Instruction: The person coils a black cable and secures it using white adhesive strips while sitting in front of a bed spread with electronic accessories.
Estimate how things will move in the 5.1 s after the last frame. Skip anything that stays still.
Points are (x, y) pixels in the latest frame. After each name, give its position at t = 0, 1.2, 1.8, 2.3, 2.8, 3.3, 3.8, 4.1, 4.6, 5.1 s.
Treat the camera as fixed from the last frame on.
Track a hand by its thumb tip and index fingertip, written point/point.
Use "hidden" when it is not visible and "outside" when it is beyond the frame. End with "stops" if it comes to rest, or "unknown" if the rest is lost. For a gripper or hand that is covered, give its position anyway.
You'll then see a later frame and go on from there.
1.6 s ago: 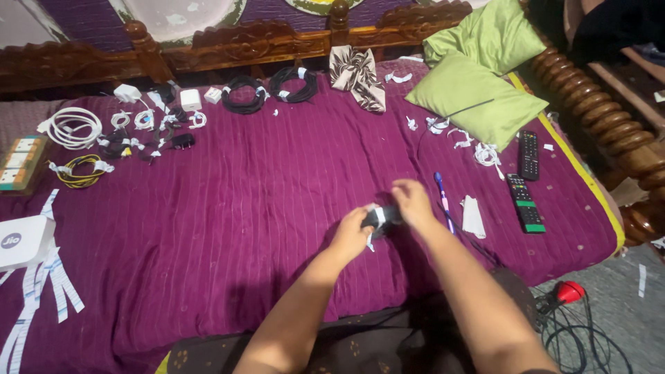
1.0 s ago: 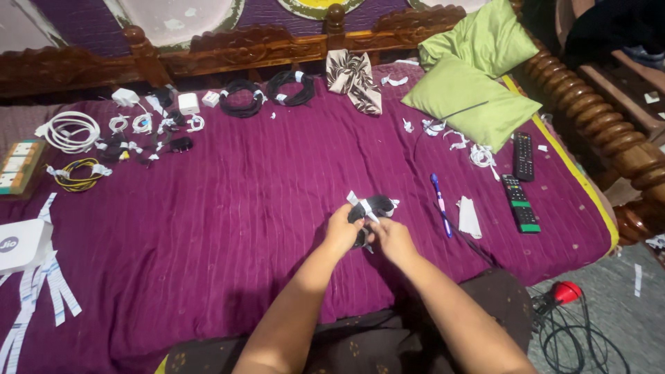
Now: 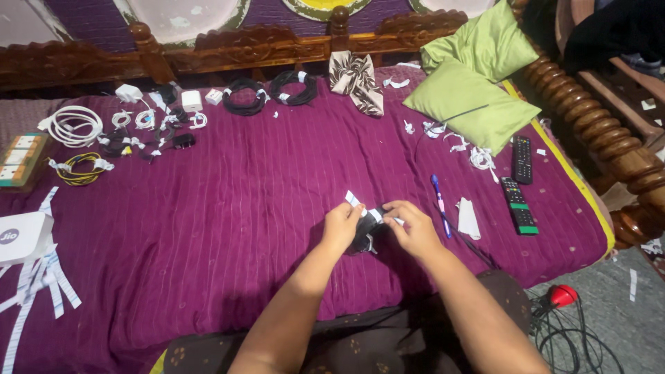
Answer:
left hand: (362, 206)/(357, 215) (380, 222)/(377, 215) (374, 216)/(372, 210) (369, 209)/(369, 203) (366, 217)/(366, 212) (374, 219)/(363, 203) (368, 211)/(364, 205) (368, 217)/(371, 209) (374, 218)/(368, 205) (367, 213)/(362, 214)
right hand: (388, 220)/(389, 217) (382, 206)/(383, 201) (378, 219)/(376, 202) (382, 214)/(380, 210) (376, 205)/(378, 198) (371, 212)/(369, 208) (378, 210)/(379, 204) (379, 203)/(377, 202) (372, 211)/(369, 209) (373, 217)/(377, 206)

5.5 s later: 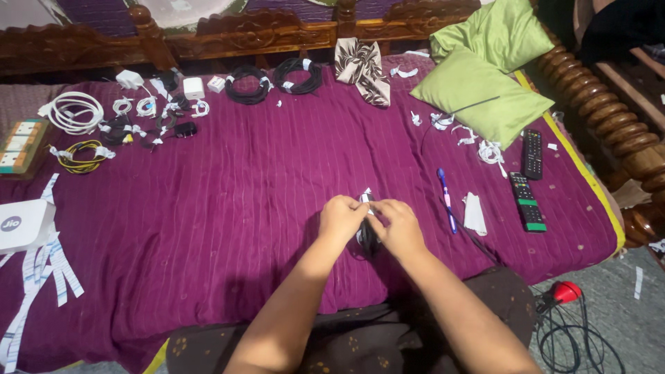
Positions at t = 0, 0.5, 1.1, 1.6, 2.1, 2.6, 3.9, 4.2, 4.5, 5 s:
black cable coil with white ties: (367, 225) (367, 223) (368, 224) (365, 224) (366, 226) (364, 222) (357, 221) (331, 228) stops
left hand: (366, 206)/(361, 209) (362, 207)/(362, 210) (366, 209)/(364, 207) (360, 208)/(351, 191) (362, 216)/(364, 210) (356, 207)/(351, 209) (340, 207)/(337, 208) (301, 217)/(307, 217) (305, 228)/(305, 230) (322, 232)/(310, 214)
right hand: (369, 216)/(372, 203) (368, 215)/(371, 208) (371, 215)/(372, 209) (364, 220)/(368, 212) (369, 218)/(371, 214) (357, 230)/(368, 207) (349, 241)/(381, 206) (362, 236)/(378, 217) (380, 222)/(376, 218) (379, 227)/(372, 224)

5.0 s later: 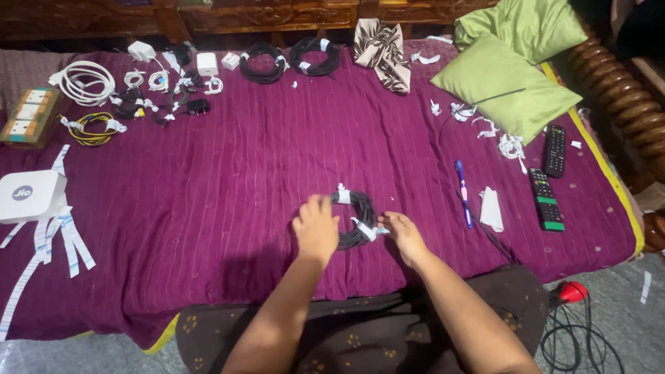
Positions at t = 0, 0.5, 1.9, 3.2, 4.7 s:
left hand: (336, 219)/(324, 200) (348, 221)/(349, 220) (383, 228)/(380, 219) (375, 227)/(381, 223) (372, 229)/(384, 227)
right hand: (393, 217)/(385, 214) (380, 234)/(380, 229) (386, 218)/(389, 208) (381, 218)/(388, 215) (385, 221)/(386, 214)

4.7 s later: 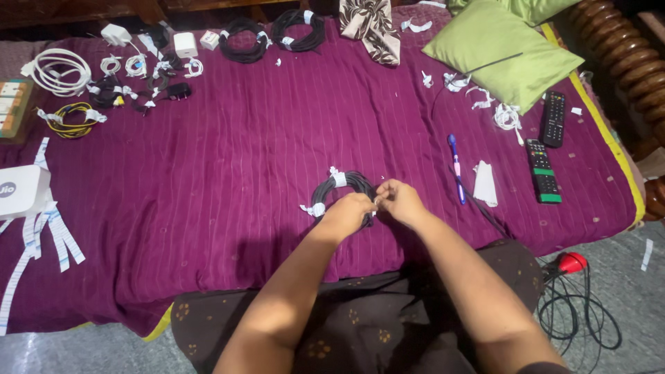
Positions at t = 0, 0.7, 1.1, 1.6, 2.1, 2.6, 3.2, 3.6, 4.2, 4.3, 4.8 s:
black cable coil with white ties: (344, 202) (342, 201) (344, 200) (343, 201) (342, 200) (341, 200) (342, 201) (341, 201) (352, 178) stops
left hand: (365, 210)/(377, 208) (368, 207)/(367, 205) (370, 207)/(368, 206) (366, 212)/(366, 208) (370, 211)/(371, 209) (367, 214)/(368, 209) (361, 207)/(366, 198) (305, 189)/(305, 192) (315, 185)/(315, 175) (307, 178)/(317, 170) (329, 193)/(318, 165)
right hand: (378, 201)/(380, 193) (371, 215)/(379, 198) (376, 206)/(373, 206) (375, 205)/(373, 197) (382, 213)/(390, 201) (377, 216)/(380, 208) (383, 213)/(381, 204) (377, 210)/(374, 207) (382, 192)/(385, 174) (387, 190)/(388, 173) (391, 188)/(405, 165)

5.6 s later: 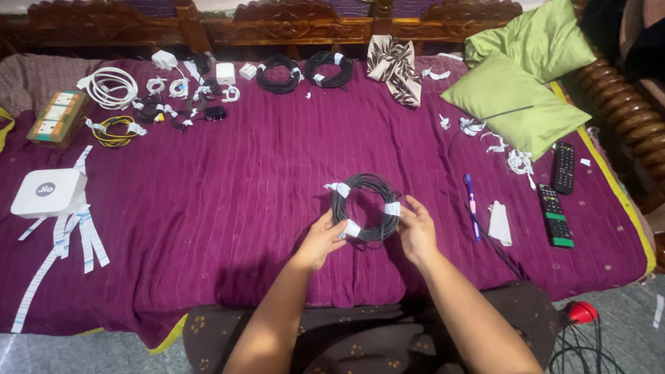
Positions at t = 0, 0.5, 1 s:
black cable coil with white ties: (366, 208) (350, 198) (319, 172)
left hand: (345, 223)/(343, 207) (332, 215)/(331, 204) (307, 188)/(303, 180)
right hand: (402, 214)/(407, 197) (387, 201)/(389, 190) (357, 191)/(376, 178)

